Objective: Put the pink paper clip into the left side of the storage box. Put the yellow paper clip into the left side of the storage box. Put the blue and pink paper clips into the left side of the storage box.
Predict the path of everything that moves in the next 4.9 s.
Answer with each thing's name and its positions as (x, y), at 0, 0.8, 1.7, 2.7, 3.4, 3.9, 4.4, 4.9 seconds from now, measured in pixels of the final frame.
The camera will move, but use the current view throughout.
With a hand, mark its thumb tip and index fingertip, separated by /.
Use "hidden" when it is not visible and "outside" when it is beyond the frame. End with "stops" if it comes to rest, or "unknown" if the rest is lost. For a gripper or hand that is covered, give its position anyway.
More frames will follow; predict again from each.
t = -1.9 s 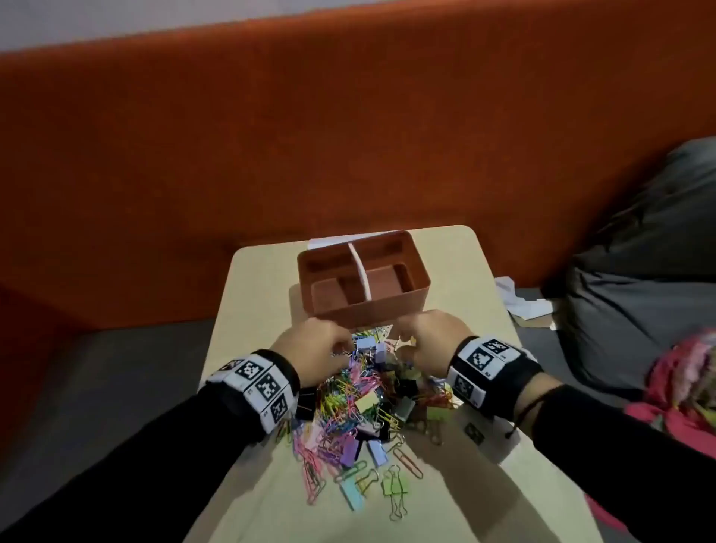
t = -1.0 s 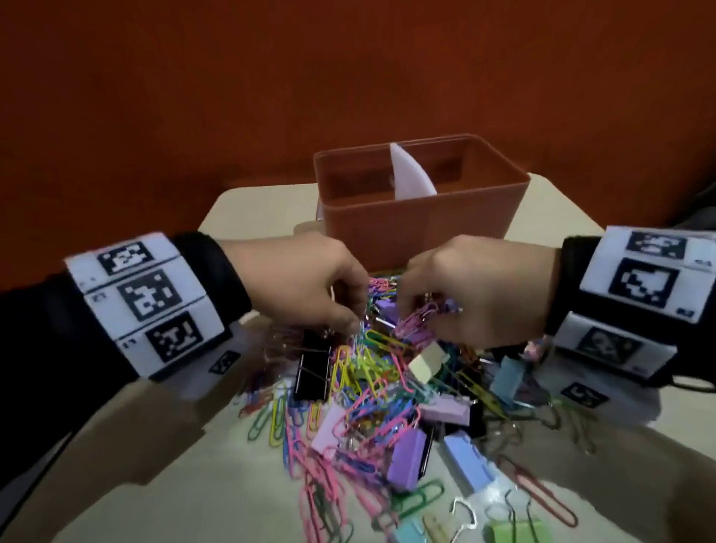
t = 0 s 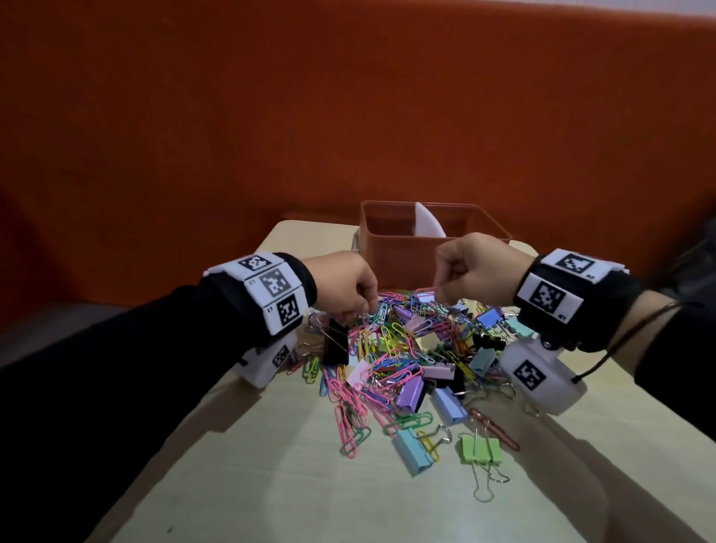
left hand: (368, 302)/(372, 308) (390, 238)/(395, 237) (395, 335)/(378, 321) (388, 245)/(388, 237) (394, 234)/(384, 231) (329, 320)/(336, 304) (335, 317)/(332, 307) (338, 279)/(338, 277)
right hand: (441, 295)/(442, 291) (425, 253)/(421, 253) (401, 335)/(402, 323) (425, 270)/(408, 262) (406, 229)/(397, 226) (382, 324)/(355, 320) (377, 329)/(364, 333) (380, 326)/(370, 328)

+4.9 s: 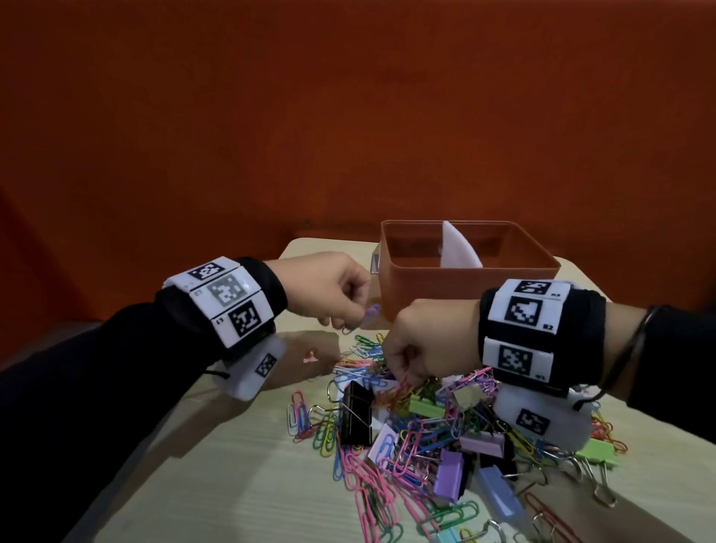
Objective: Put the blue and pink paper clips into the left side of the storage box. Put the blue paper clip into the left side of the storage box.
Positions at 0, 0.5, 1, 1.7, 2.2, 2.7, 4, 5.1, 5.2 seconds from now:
blue paper clip: (367, 316) (419, 230) (424, 231) hidden hidden hidden hidden hidden hidden
linked pink and blue paper clips: (402, 387) (423, 265) (461, 199) hidden hidden hidden hidden hidden hidden
left hand: (355, 317)/(355, 315) (418, 231)/(409, 235) (423, 231)/(416, 237) (398, 287)/(385, 289) (379, 359)/(381, 342) (368, 335)/(369, 332) (416, 236)/(426, 224) (361, 366)/(364, 360) (360, 366)/(363, 361)
right hand: (406, 377)/(394, 377) (431, 261)/(434, 266) (474, 181)/(476, 183) (419, 296)/(413, 296) (416, 366)/(390, 358) (412, 353)/(406, 357) (430, 250)/(424, 243) (414, 366)/(405, 368) (413, 358)/(407, 369)

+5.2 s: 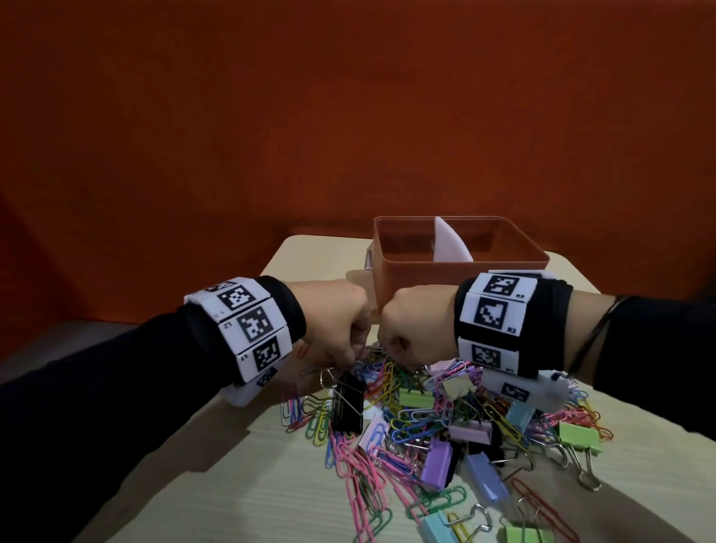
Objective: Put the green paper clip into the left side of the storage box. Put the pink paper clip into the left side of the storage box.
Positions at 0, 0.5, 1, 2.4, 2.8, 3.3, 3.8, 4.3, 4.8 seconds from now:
black binder clip: (348, 403) (348, 403) (348, 403) (348, 403) (348, 403) (348, 403) (348, 403) (334, 404) (342, 316)
left hand: (353, 359)/(355, 354) (360, 319)/(361, 322) (400, 237)/(410, 238) (352, 350)/(351, 339) (355, 344)/(354, 335) (398, 241)/(405, 233) (401, 283)/(381, 276) (326, 387)/(337, 368) (337, 292)/(356, 293)
right hand: (404, 351)/(399, 361) (400, 330)/(394, 331) (433, 246)/(427, 244) (388, 373)/(367, 373) (394, 358)/(385, 353) (435, 236)/(425, 230) (422, 274)/(420, 255) (447, 367)/(417, 362) (444, 367)/(422, 362)

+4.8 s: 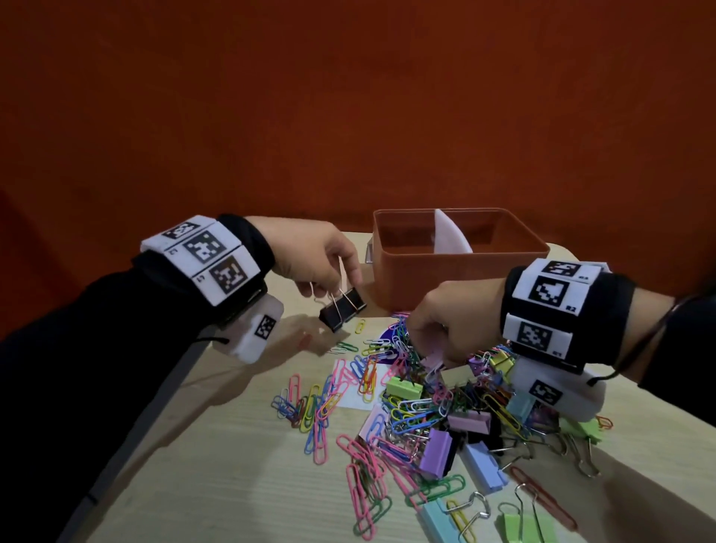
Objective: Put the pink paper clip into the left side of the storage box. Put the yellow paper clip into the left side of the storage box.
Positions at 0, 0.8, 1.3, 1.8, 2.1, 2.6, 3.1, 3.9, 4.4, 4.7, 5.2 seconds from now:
black binder clip: (342, 309) (325, 307) stops
pink binder clip: (433, 358) (420, 326) (414, 323) (307, 307) (295, 324) hidden hidden (297, 332) stops
lime green binder clip: (404, 389) (404, 389) (404, 389) (404, 389) (404, 389) (404, 389) (413, 396) (266, 329) (270, 334) (270, 340) (270, 340)
pale yellow binder clip: (455, 376) (455, 376) (455, 376) (455, 376) (455, 376) (455, 376) (455, 376) hidden hidden (372, 315) (352, 304)
pale pink paper clip: hidden hidden hidden (428, 325) (424, 311) (421, 311) (442, 313) hidden hidden (399, 271) hidden
left hand: (337, 285)/(356, 286) (393, 305)/(405, 304) (389, 297)/(399, 301) (309, 275)/(309, 284) (283, 295)/(286, 300) (365, 339)/(361, 331) (420, 402)/(431, 380) (285, 321)/(273, 319) (306, 333)/(294, 321) (286, 308)/(288, 315) (281, 360)/(282, 350)
right hand: (444, 358)/(422, 353) (431, 336)/(413, 317) (427, 335)/(404, 302) (437, 311)/(396, 319) (428, 300)/(424, 316) (418, 318)/(413, 322) (444, 317)/(419, 325) (467, 387)/(422, 386) (468, 384)/(455, 364) (387, 294)/(380, 290) (358, 272)/(346, 285)

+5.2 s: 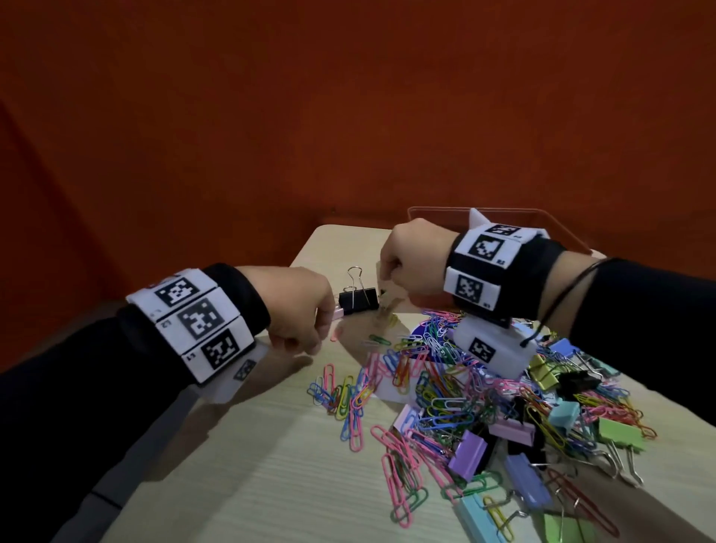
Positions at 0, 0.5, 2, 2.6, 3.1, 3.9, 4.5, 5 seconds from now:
bunch of pink and mixed paper clips: hidden hidden hidden (355, 396) (343, 392) (396, 286) (422, 200) (435, 229)
bunch of blue and mixed paper clips: hidden hidden hidden hidden (437, 361) (438, 322) (453, 225) hidden
left hand: (315, 349)/(316, 339) (330, 337)/(331, 333) (437, 227)/(444, 220) (393, 357)/(377, 340) (372, 386)/(358, 362) (382, 290)/(383, 308) (418, 193)/(411, 209) (429, 213)/(441, 232)
right hand: (393, 266)/(381, 279) (421, 351)/(407, 338) (475, 215)/(465, 201) (444, 328)/(425, 321) (442, 369)/(416, 365) (446, 319)/(420, 318) (454, 225)/(441, 220) (460, 212)/(444, 213)

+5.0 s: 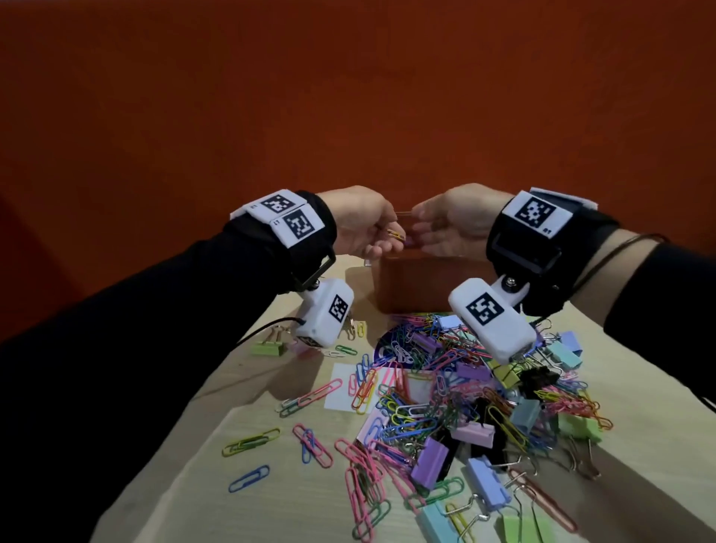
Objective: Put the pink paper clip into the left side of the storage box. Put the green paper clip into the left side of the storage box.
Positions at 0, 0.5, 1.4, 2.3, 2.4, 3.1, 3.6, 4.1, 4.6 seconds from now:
large yellow paper clip: (251, 442) (251, 442) (271, 406) hidden hidden hidden hidden hidden hidden
pink and blue paper clip pair: (311, 444) (311, 444) (311, 444) (311, 444) (311, 444) (311, 444) (311, 444) (314, 439) (324, 425)
left hand: (388, 219)/(401, 238) (329, 324)/(321, 328) (259, 409)/(269, 398) (296, 391)/(289, 390) (293, 393)/(287, 390) (277, 364)/(284, 385) (306, 400)/(310, 386) (311, 423)/(309, 422) (316, 416)/(313, 413)
right hand: (417, 218)/(403, 219) (374, 330)/(368, 324) (323, 371)/(316, 373) (362, 391)/(352, 389) (362, 389)/(354, 386) (368, 330)/(356, 343) (368, 371)/(350, 364) (376, 365)/(366, 366) (384, 341)/(344, 352)

